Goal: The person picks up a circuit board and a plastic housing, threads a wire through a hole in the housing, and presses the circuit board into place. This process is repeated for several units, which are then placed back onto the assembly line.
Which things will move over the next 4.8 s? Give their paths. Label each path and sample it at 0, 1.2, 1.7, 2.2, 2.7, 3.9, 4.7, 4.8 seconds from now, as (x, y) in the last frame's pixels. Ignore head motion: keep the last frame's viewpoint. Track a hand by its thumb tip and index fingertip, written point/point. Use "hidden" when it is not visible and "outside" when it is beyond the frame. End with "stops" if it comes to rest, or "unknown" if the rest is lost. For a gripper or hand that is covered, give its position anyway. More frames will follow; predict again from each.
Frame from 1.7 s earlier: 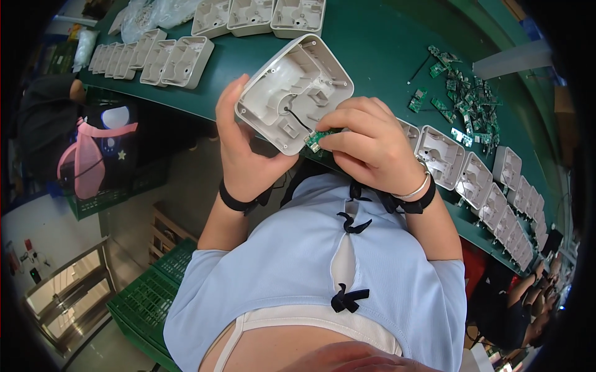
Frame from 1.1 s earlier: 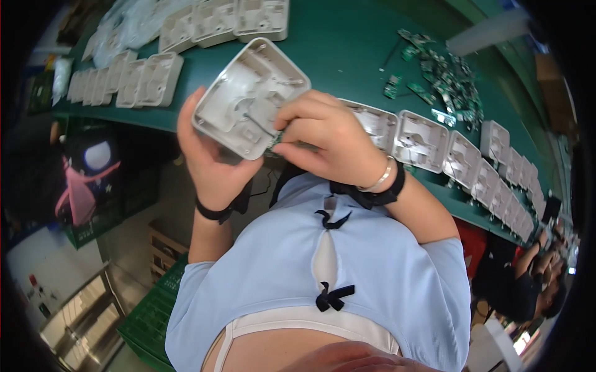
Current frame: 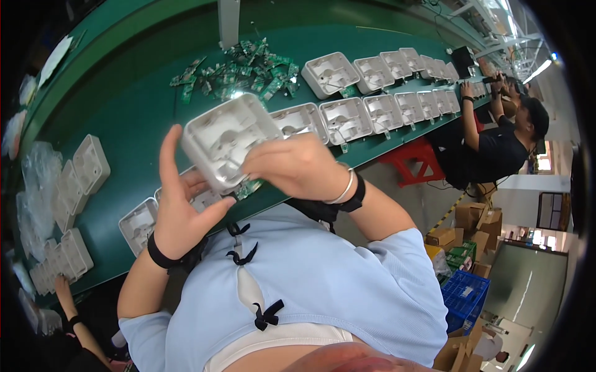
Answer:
white plastic housing: (231, 141) (367, 36) stops
white plastic housing: (76, 253) (98, 228) (107, 223) (107, 223) (122, 194) (155, 179) (161, 184) (161, 184)
green circuit board with wire: hidden hidden hidden (223, 87) (234, 100) (178, 153) (167, 152) (168, 151)
left hand: (228, 202)/(175, 127) (108, 238)/(89, 233) (126, 238)/(101, 231) (122, 234)/(90, 239) (141, 221)/(81, 218) (179, 205)/(119, 183) (184, 212)/(125, 183) (184, 213)/(125, 183)
right hand: (258, 178)/(250, 174) (376, 45)/(374, 41) (314, 62)/(309, 56) (216, 88)/(222, 92) (226, 78)/(213, 78) (177, 187)/(162, 189) (185, 163)/(178, 152) (184, 156)/(177, 144)

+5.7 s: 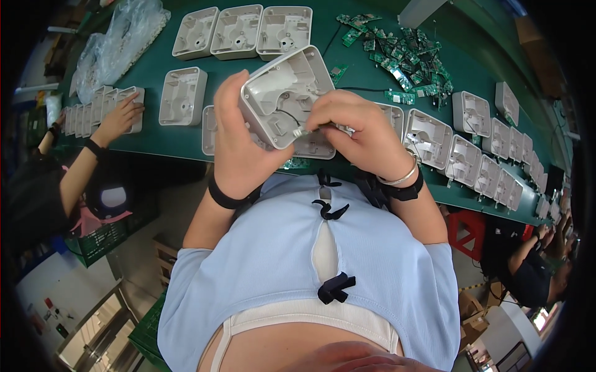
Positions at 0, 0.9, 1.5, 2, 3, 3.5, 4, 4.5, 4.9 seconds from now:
white plastic housing: (287, 96) (295, 89) (407, 73) (487, 77) stops
green circuit board with wire: (312, 129) (331, 127) hidden hidden (494, 97) stops
white plastic housing: (213, 130) (213, 130) (213, 130) (213, 130) (228, 121) (284, 128) (373, 149) (394, 155) (420, 163)
white plastic housing: (312, 144) (312, 144) (312, 144) (312, 144) (289, 123) (348, 138) (418, 164) (430, 167) (440, 169)
white plastic housing: (389, 123) (389, 123) (389, 123) (389, 123) (358, 122) (414, 149) (468, 178) (475, 181) (477, 178)
white plastic housing: (427, 139) (427, 139) (427, 139) (427, 139) (419, 137) (462, 164) (498, 191) (491, 185) (499, 188)
white plastic housing: (464, 161) (464, 161) (464, 161) (464, 161) (459, 159) (486, 181) (509, 202) (499, 190) (508, 194)
white plastic housing: (487, 177) (487, 177) (487, 177) (487, 177) (486, 177) (502, 182) (516, 191) (523, 197) (523, 197)
white plastic housing: (504, 187) (504, 187) (504, 187) (505, 187) (507, 187) (518, 189) (526, 196) (530, 202) hidden
white plastic housing: (515, 194) (515, 194) (515, 194) (517, 197) (520, 201) (527, 200) (533, 206) (536, 211) hidden
green circuit board with wire: (236, 161) (236, 161) (236, 161) (236, 161) (226, 150) (277, 160) (357, 179) (374, 182) (403, 189)
green circuit board with wire: (295, 164) (295, 164) (295, 164) (295, 164) (280, 152) (335, 169) (405, 190) (416, 191) (429, 195)
green circuit board with wire: (359, 160) (359, 160) (359, 160) (359, 160) (340, 150) (390, 172) (440, 193) (448, 194) hidden
green circuit board with wire: (415, 166) (415, 166) (415, 166) (415, 166) (402, 160) (441, 182) (474, 201) (468, 196) hidden
left hand: (288, 136)/(247, 74) (304, 135)/(255, 66) (331, 137)/(309, 58) (185, 131)/(162, 114) (202, 135)/(198, 119) (242, 141)/(243, 118) (311, 158)/(321, 130) (328, 161)/(340, 134) (367, 180)/(378, 148)
right hand: (330, 132)/(314, 124) (315, 140)/(318, 121) (423, 113)/(424, 108) (489, 86)/(491, 84) (483, 177)/(506, 184) (498, 183)/(513, 185) (514, 189)/(526, 192) (486, 188)/(499, 186) (497, 193)/(507, 191)

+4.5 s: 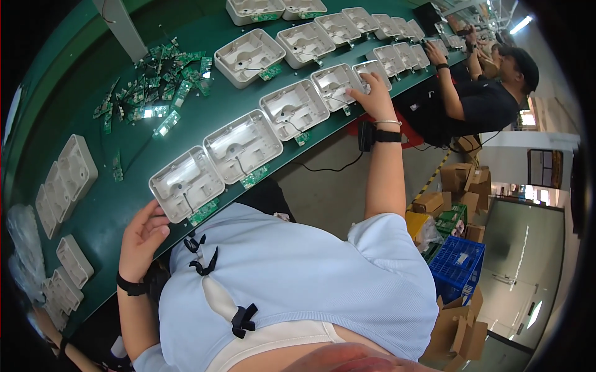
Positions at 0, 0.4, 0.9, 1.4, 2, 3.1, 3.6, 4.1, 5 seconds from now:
white plastic housing: (74, 260) (74, 260) (74, 260) (88, 248) (122, 232) (118, 234) (120, 232) (114, 232) (126, 238)
green circuit board with wire: hidden hidden hidden hidden (105, 167) (118, 209) (120, 208) (138, 249) (155, 262)
white plastic housing: (186, 183) (188, 179) (154, 212) stops
white plastic housing: (243, 146) (276, 126) (246, 140) stops
white plastic housing: (294, 110) (319, 96) (302, 101) stops
white plastic housing: (337, 86) (354, 79) (342, 83) (325, 91) stops
white plastic housing: (371, 76) (386, 70) (376, 73) (348, 84) stops
green circuit board with wire: (202, 213) (222, 198) stops
green circuit board with wire: (254, 177) (290, 156) (267, 165) stops
left hand: (164, 230)/(158, 200) (196, 217)/(188, 182) (97, 257)/(77, 257) (109, 269)/(103, 270) (146, 257)/(119, 248) (149, 247)/(99, 235) (147, 253)/(103, 229) (144, 250)/(97, 233) (149, 262)/(112, 230)
right hand: (346, 91)/(360, 74) (370, 81)/(379, 69) (323, 82)/(322, 65) (152, 138)/(139, 133) (118, 154)/(117, 156) (138, 234)/(134, 231) (129, 212)/(124, 195) (154, 241)/(142, 240) (162, 251)/(156, 248)

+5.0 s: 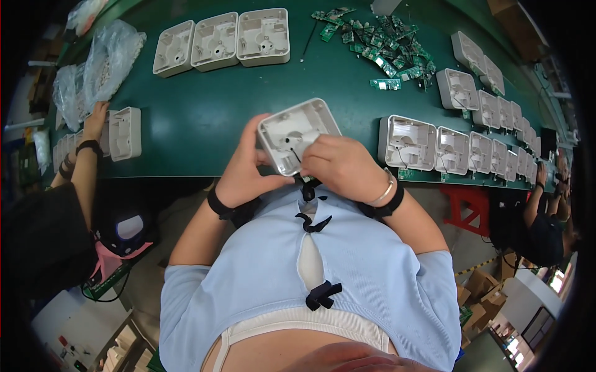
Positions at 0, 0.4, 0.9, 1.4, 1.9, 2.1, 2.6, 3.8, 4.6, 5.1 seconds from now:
white plastic housing: (299, 136) (351, 137) (342, 142) stops
green circuit board with wire: (307, 179) (321, 176) (339, 174) stops
white plastic housing: (264, 36) (264, 34) (257, 80) (251, 128) (252, 122) (261, 118) hidden (262, 123) (251, 130) (251, 128)
green circuit board with wire: hidden hidden hidden (291, 22) (420, 57) (383, 85) (330, 131) (290, 87) (276, 136) (275, 165)
left hand: (287, 174)/(268, 115) (266, 68)/(266, 44) (244, 114)/(250, 107) (239, 171)/(232, 148) (264, 161)/(217, 124) (268, 161)/(220, 117) unknown
right hand: (310, 174)/(310, 168) (341, 172)/(342, 168) (312, 59)/(332, 61) (303, 36)/(303, 40) (365, 57)/(355, 51) (310, 117)/(308, 112) (287, 130)/(288, 126) (297, 111)/(300, 81) (287, 142)/(279, 130) (290, 173)/(284, 168)

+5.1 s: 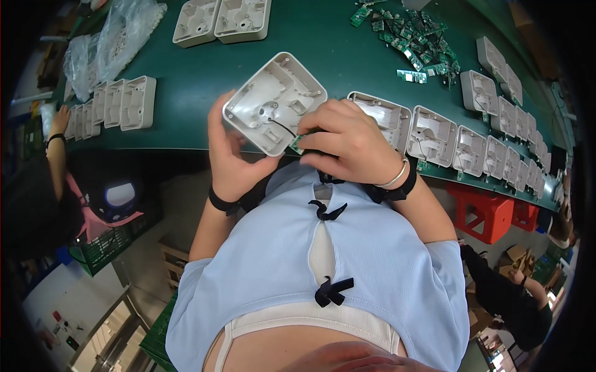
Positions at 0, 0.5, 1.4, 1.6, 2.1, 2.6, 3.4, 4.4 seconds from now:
white plastic housing: (382, 119) (382, 119) (382, 119) (382, 119) (373, 132) (411, 142) (411, 136) (457, 152)
green circuit board with wire: (362, 160) (362, 160) (362, 160) (362, 160) (350, 163) (387, 169) (380, 161) (434, 174)
white plastic housing: (275, 103) (275, 118) (292, 115) (293, 115) (292, 117) (346, 125) (374, 125) (413, 135)
green circuit board with wire: (298, 144) (279, 163) (291, 150) (293, 152) (294, 153) (351, 162) (385, 162) (418, 167)
white plastic housing: (432, 136) (432, 136) (432, 136) (432, 136) (425, 140) (455, 150) (464, 149) (489, 161)
white plastic housing: (469, 151) (469, 151) (469, 151) (469, 151) (471, 156) (490, 163) (505, 170) (509, 172)
white plastic housing: (495, 157) (495, 157) (495, 157) (495, 157) (484, 156) (497, 160) (516, 171) (525, 176)
white plastic housing: (509, 166) (509, 166) (509, 166) (509, 166) (509, 165) (518, 168) (519, 170) (528, 176)
white plastic housing: (521, 174) (521, 174) (521, 174) (521, 174) (522, 178) (529, 180) (529, 181) (536, 185)
white plastic housing: hidden (534, 176) (534, 176) (534, 176) (534, 176) (543, 182) (541, 183) (545, 187)
green circuit board with wire: (422, 166) (422, 166) (422, 166) (422, 166) (416, 169) (446, 176) (456, 174) (482, 183)
green circuit board with wire: (460, 174) (460, 174) (460, 174) (460, 174) (462, 180) (482, 184) (498, 189) (504, 189)
left hand: (281, 155)/(238, 93) (262, 158)/(238, 93) (260, 145)/(258, 105) (260, 146)/(259, 108) (253, 144)/(256, 109) (301, 147)/(305, 114) (342, 144)/(336, 111) (380, 152)/(381, 126)
right hand: (312, 153)/(307, 147) (286, 158)/(286, 152) (406, 137)/(414, 122) (481, 155)/(505, 159) (485, 165)/(501, 166) (498, 168)/(509, 167) (516, 182)/(519, 189) (523, 168)/(529, 167)

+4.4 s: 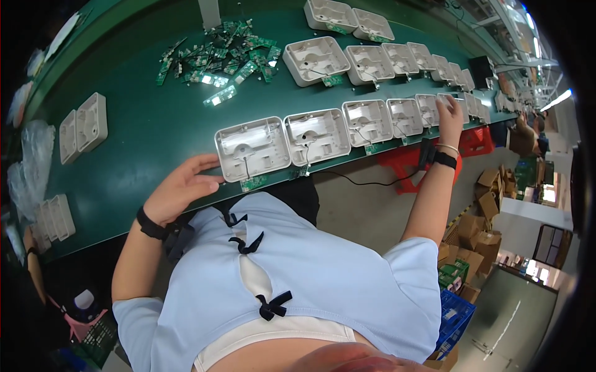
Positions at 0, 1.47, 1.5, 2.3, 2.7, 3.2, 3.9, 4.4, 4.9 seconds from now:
white plastic housing: (91, 122) (91, 122) (91, 122) (120, 170) (131, 182) (130, 195) (129, 200) stops
green circuit board with wire: hidden hidden hidden (202, 54) (202, 48) (192, 100) (212, 95) (269, 97) (313, 169)
green circuit board with wire: hidden hidden hidden hidden hidden (209, 125) (176, 139) (216, 126) (219, 128)
left hand: (214, 187)/(218, 159) (140, 124)/(124, 110) (126, 126)/(109, 116) (136, 199)/(132, 192) (150, 215)/(146, 207) (148, 223)/(145, 216) (150, 219)/(122, 199) (185, 221)/(180, 205) (196, 178)/(195, 161)
right hand: (436, 101)/(445, 97) (383, 95)/(383, 81) (379, 93)/(378, 79) (205, 52)/(210, 46) (201, 44)/(211, 39) (195, 95)/(204, 95) (211, 89)/(212, 87) (263, 64)/(264, 64) (330, 129)/(322, 103)

